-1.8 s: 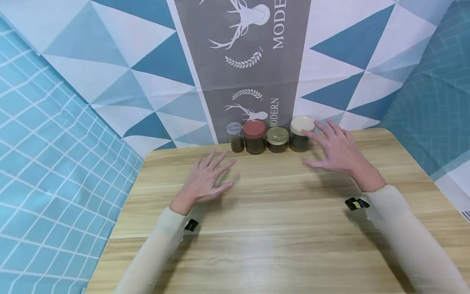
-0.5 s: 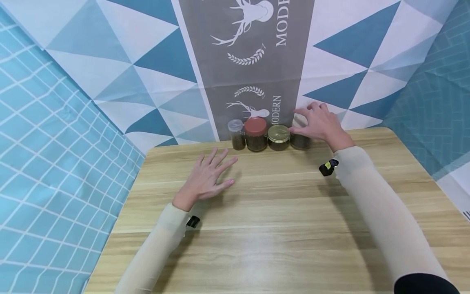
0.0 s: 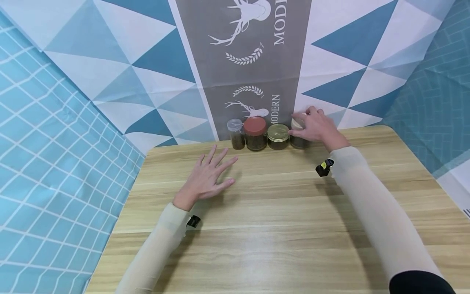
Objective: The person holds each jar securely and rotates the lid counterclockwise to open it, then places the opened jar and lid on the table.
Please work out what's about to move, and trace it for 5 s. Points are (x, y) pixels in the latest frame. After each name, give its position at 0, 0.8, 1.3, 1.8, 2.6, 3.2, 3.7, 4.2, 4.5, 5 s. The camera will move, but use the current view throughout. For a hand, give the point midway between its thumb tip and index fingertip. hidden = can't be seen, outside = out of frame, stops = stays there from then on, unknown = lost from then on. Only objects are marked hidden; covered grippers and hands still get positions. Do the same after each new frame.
clear glass jar of peppercorns: (299, 140) (299, 139) (299, 139) (301, 134) (300, 130) (291, 134) (285, 144) (280, 152) (276, 153) (273, 156)
cream jar lid: (299, 123) (298, 123) (299, 123) (301, 118) (309, 120) (307, 129) (302, 141) (296, 149) (293, 150) (290, 153)
left hand: (232, 169) (230, 170) (230, 171) (230, 171) (229, 169) (229, 169) (230, 170) (230, 169) (232, 166) (236, 159)
right hand: (287, 122) (290, 121) (291, 122) (292, 116) (300, 117) (295, 125) (292, 138) (286, 147) (283, 150) (280, 152)

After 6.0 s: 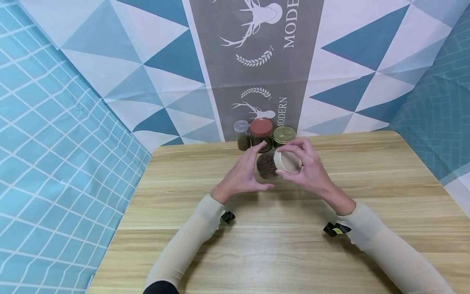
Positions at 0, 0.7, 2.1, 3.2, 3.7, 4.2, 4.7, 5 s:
cream jar lid: (288, 162) (281, 165) stops
right hand: (275, 162) (268, 166) (267, 161) (269, 175) (274, 149) (267, 157) (265, 161) (264, 167)

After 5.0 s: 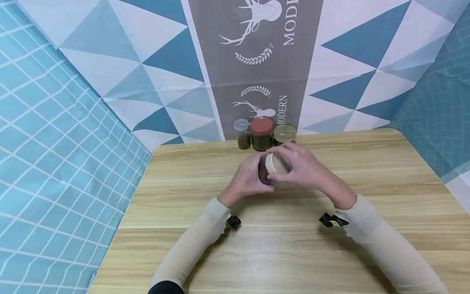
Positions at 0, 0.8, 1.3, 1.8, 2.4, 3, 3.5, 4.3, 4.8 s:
right hand: (265, 166) (269, 164) (273, 153) (268, 162) (267, 164) (268, 173) (271, 156) (269, 162) (268, 169)

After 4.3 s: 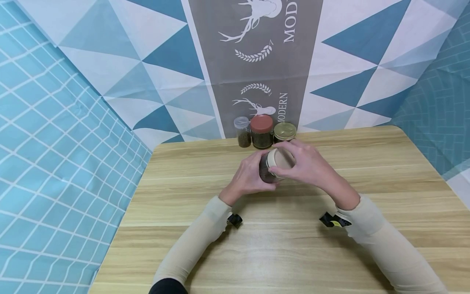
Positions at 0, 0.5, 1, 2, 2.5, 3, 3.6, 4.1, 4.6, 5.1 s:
cream jar lid: (281, 162) (280, 164) (281, 165) (281, 163) (282, 161) (294, 153) (305, 152) (302, 160) (296, 173) (292, 182)
right hand: (269, 159) (268, 166) (269, 170) (267, 163) (270, 160) (281, 153) (291, 150) (289, 161) (286, 174) (284, 185)

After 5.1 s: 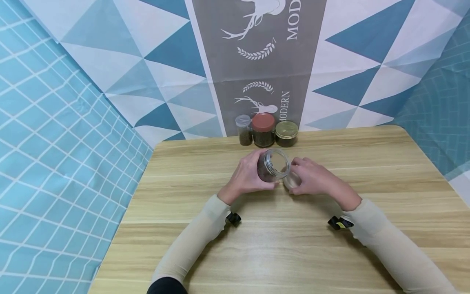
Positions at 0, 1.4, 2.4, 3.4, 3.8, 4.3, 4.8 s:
clear glass jar of peppercorns: (273, 166) (272, 165) (265, 158) (259, 155) (262, 163) (264, 168) (267, 171)
left hand: (270, 167) (269, 167) (265, 160) (261, 156) (265, 164) (267, 169) (269, 173)

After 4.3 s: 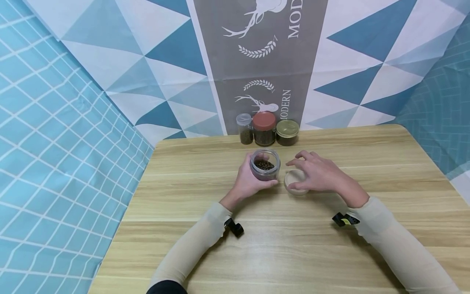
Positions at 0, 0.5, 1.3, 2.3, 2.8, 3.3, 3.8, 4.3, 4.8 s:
clear glass jar of peppercorns: (265, 167) (267, 170) (269, 173) stops
left hand: (267, 168) (270, 171) (271, 175) (268, 171) (260, 155) (250, 151) (240, 149) stops
right hand: (285, 176) (285, 175) (285, 173) (284, 174) (283, 172) (284, 167) (285, 161) (281, 144) (278, 131)

